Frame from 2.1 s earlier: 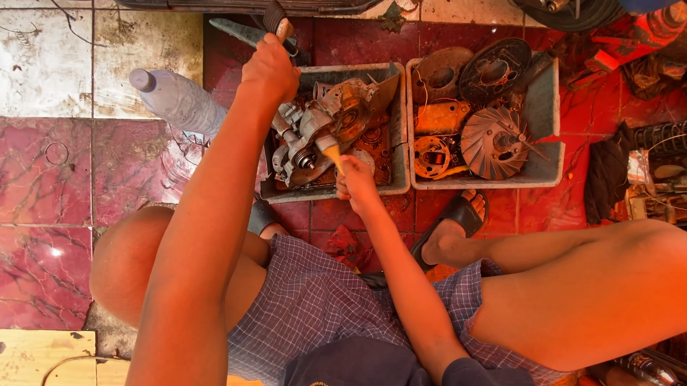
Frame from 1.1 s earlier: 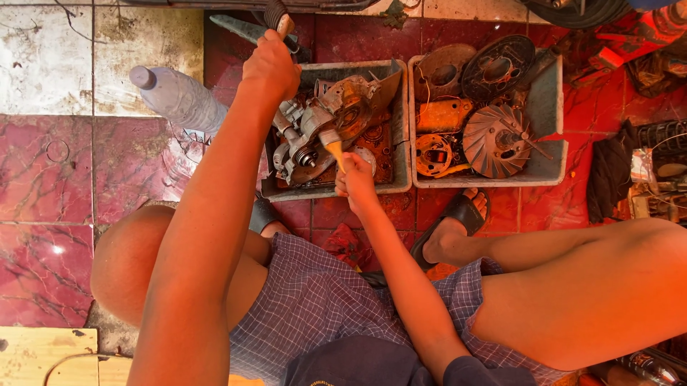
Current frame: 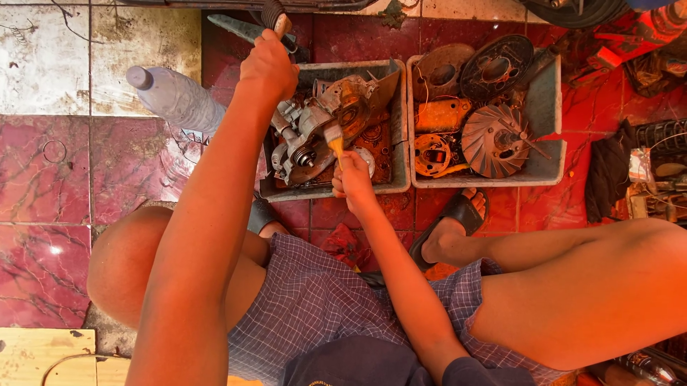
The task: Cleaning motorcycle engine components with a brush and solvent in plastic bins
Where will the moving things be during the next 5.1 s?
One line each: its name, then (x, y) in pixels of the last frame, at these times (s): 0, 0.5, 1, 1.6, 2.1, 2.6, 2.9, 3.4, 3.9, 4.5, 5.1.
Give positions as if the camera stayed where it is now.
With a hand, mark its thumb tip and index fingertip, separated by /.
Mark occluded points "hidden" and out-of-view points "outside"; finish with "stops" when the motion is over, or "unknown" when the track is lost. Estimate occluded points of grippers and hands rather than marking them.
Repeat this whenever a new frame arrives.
paintbrush with yellow-orange handle: (337, 145) (336, 143) (338, 140) (342, 142) (338, 155) (335, 146) (350, 133) (349, 135) (355, 133) (329, 143) (361, 133)
right hand: (343, 156)/(334, 157) (344, 154)/(338, 151) (348, 154)/(343, 153) (349, 154)/(347, 152) (345, 165)/(346, 167) (337, 162)/(338, 158) (352, 154)/(354, 142) (352, 153)/(352, 137) (355, 151)/(356, 137) (339, 157)/(338, 142) (363, 146)/(361, 132)

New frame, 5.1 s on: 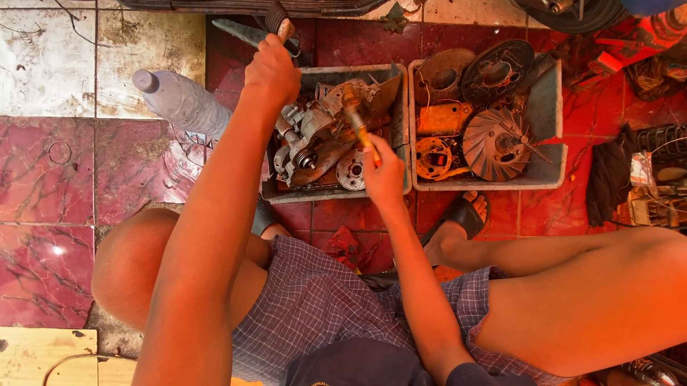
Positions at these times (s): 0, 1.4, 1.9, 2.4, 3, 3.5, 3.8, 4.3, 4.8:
paintbrush with yellow-orange handle: (364, 137) (324, 167) (337, 150) (332, 155) (333, 162) (323, 163) (331, 159) (335, 169) (336, 172)
left hand: (302, 72)/(276, 50) (301, 71)/(275, 48) (300, 71)/(275, 48) (300, 71)/(274, 49) (302, 71)/(276, 47) (303, 72)/(277, 47) (303, 71)/(277, 47) (321, 85)/(305, 41) (315, 45)/(297, 85)
right hand: (366, 150)/(364, 137) (335, 176)/(329, 159) (342, 165)/(339, 147) (335, 172)/(332, 158) (340, 167)/(334, 160) (334, 169)/(329, 159) (338, 169)/(335, 157) (345, 176)/(340, 169) (346, 177)/(340, 172)

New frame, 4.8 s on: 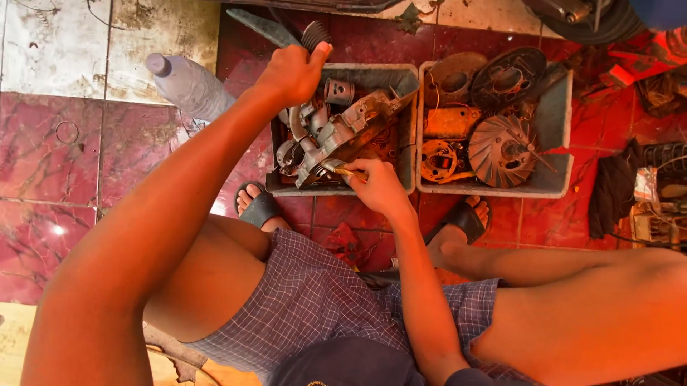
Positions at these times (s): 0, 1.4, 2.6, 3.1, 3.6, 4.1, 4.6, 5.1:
paintbrush with yellow-orange handle: (340, 170) (358, 137) (356, 129) (352, 135) (355, 133) (354, 132) (351, 137) (345, 138)
left hand: (327, 43)/(306, 81) (337, 60)/(317, 27) (323, 103)/(309, 83) (318, 103)/(301, 82) (320, 103)/(301, 83) (295, 104)/(316, 59) (303, 101)/(304, 70) (296, 100)/(315, 58)
right hand: (350, 176)/(344, 170) (358, 138)/(358, 132) (358, 138)/(354, 133) (353, 142)/(350, 137) (355, 139)/(352, 134) (354, 139)/(351, 134) (359, 138)/(354, 139) (347, 146)/(345, 140)

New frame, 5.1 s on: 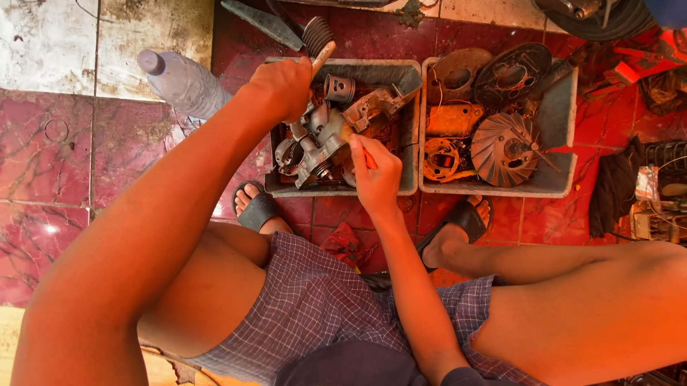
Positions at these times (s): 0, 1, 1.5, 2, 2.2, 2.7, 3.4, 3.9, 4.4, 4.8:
paintbrush with yellow-orange handle: (351, 139) (364, 138) (368, 96) (366, 82) (384, 59) (393, 69) (388, 86) (373, 86) (370, 82) (366, 86)
left hand: (300, 98)/(320, 55) (296, 98)/(322, 55) (301, 99)/(307, 77) (307, 97)/(306, 75) (312, 104)/(304, 94) (342, 83)/(327, 97) (335, 80)/(311, 91) (327, 74)/(319, 43) (329, 77)/(314, 62) (328, 76)/(305, 83)
right hand: (353, 148)/(350, 141) (373, 139)/(367, 140) (366, 76)/(367, 94) (365, 77)/(365, 87) (376, 57)/(379, 69) (396, 67)/(394, 77) (392, 73)/(388, 82) (371, 71)/(373, 87) (367, 64)/(373, 81) (365, 66)/(371, 83)

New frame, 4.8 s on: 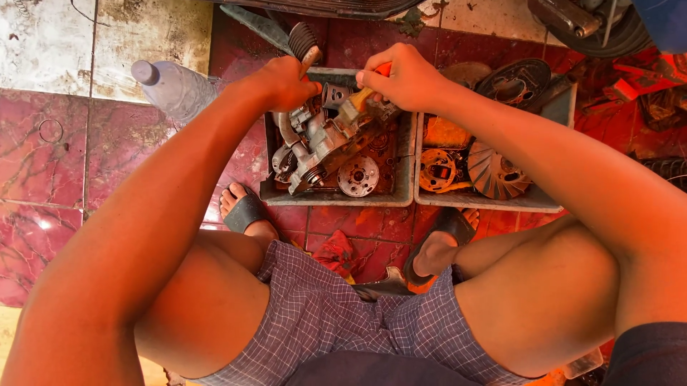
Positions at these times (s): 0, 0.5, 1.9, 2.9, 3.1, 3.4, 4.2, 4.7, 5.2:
paintbrush with yellow-orange handle: (362, 98) (367, 102) (376, 163) (381, 160) (373, 149) (363, 155) (371, 154) (384, 146) (371, 157)
left hand: (323, 85)/(300, 92) (322, 84)/(302, 94) (324, 88)/(311, 64) (327, 96)/(306, 83) (319, 85)/(301, 94) (307, 77)/(287, 81) (311, 80)/(290, 98) stops
right hand: (361, 78)/(367, 94) (365, 83)/(373, 100) (383, 164)/(380, 158) (388, 160)/(379, 157) (393, 154)/(381, 153) (380, 153)/(369, 153) (373, 153)/(371, 160) (383, 146)/(378, 143) (377, 149)/(368, 152)

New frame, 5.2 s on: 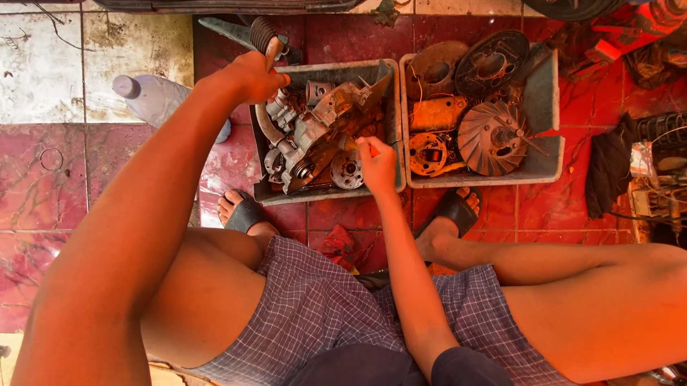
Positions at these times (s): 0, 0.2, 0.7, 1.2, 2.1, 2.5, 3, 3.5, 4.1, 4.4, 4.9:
paintbrush with yellow-orange handle: (359, 146) (365, 147) (353, 159) (362, 158) (331, 169) (329, 161) (329, 153) (342, 158) (332, 156) (334, 158) (339, 152)
left hand: (289, 75)/(270, 97) (287, 76)/(269, 92) (289, 77)/(271, 94) (290, 76)/(271, 95) (288, 77)/(270, 94) (289, 76)/(271, 91) (288, 75)/(274, 83) (288, 77)/(272, 95) (286, 77)/(270, 78) (286, 77)/(269, 67) (284, 78)/(268, 54)
right hand: (363, 137)/(355, 142) (377, 143)/(367, 143) (356, 155)/(350, 158) (369, 153)/(361, 158) (333, 170)/(330, 171) (325, 172)/(325, 166) (334, 165)/(332, 156) (351, 161)/(346, 159) (345, 160)/(341, 158) (351, 164)/(346, 164) (355, 163)/(349, 161)

